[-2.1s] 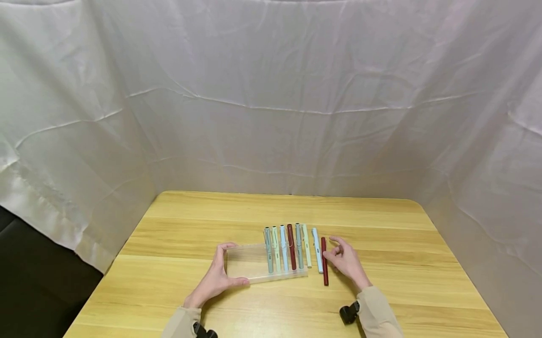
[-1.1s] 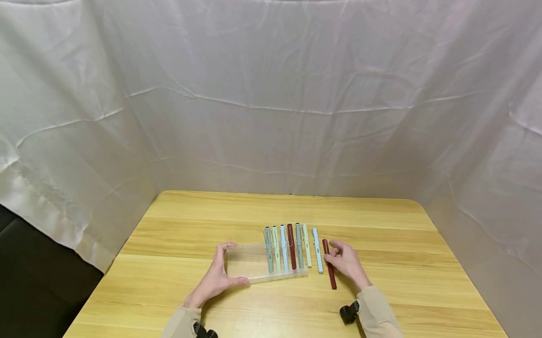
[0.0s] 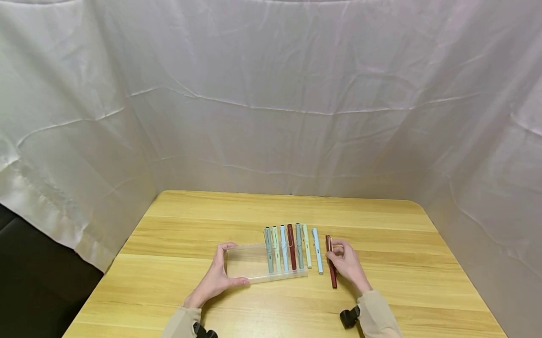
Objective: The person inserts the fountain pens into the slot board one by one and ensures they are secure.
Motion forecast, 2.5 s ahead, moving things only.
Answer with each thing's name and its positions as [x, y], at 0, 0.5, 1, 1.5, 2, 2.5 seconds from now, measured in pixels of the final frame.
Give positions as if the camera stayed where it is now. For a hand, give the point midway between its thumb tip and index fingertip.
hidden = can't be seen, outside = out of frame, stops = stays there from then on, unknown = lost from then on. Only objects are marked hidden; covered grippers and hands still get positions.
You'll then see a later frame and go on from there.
dark red fountain pen: [331, 262] [331, 259] [327, 255] [321, 250] [308, 250] [297, 250]
right hand: [330, 248] [330, 245] [330, 241] [324, 239] [313, 240] [302, 238]

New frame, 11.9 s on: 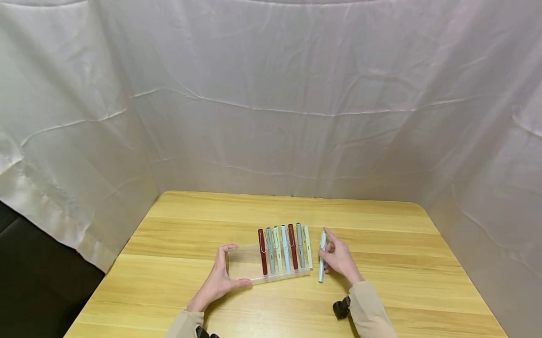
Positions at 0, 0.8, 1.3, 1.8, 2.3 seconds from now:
light blue fountain pen: [322, 256] [322, 246] [319, 242] [310, 243] [294, 245]
right hand: [324, 240] [328, 230] [326, 226] [315, 228] [299, 232]

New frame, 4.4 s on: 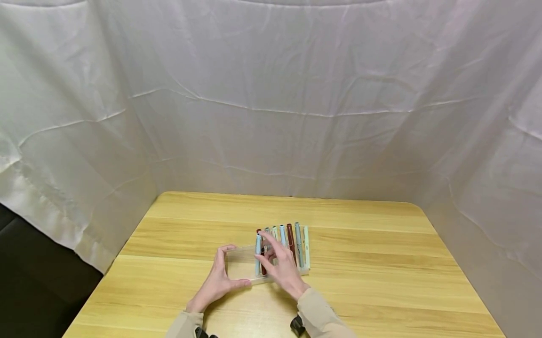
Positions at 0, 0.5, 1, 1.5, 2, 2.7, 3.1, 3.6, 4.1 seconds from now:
right hand: [259, 245] [257, 246] [255, 246] [255, 242] [253, 240] [253, 241] [253, 240] [257, 242] [276, 242]

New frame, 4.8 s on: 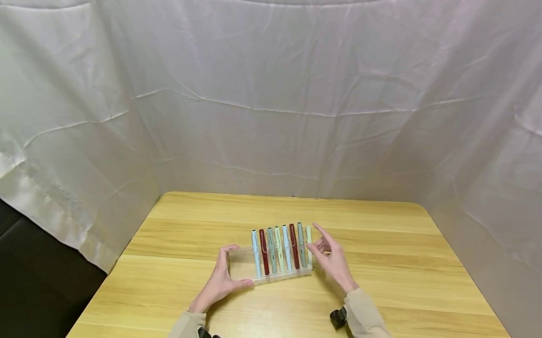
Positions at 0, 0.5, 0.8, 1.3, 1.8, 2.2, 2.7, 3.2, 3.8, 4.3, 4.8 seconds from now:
pale green fountain pen: [310, 247] [310, 247] [309, 247] [311, 248] [320, 259] [324, 270] [325, 274] [326, 274] [326, 272] [321, 270] [316, 263]

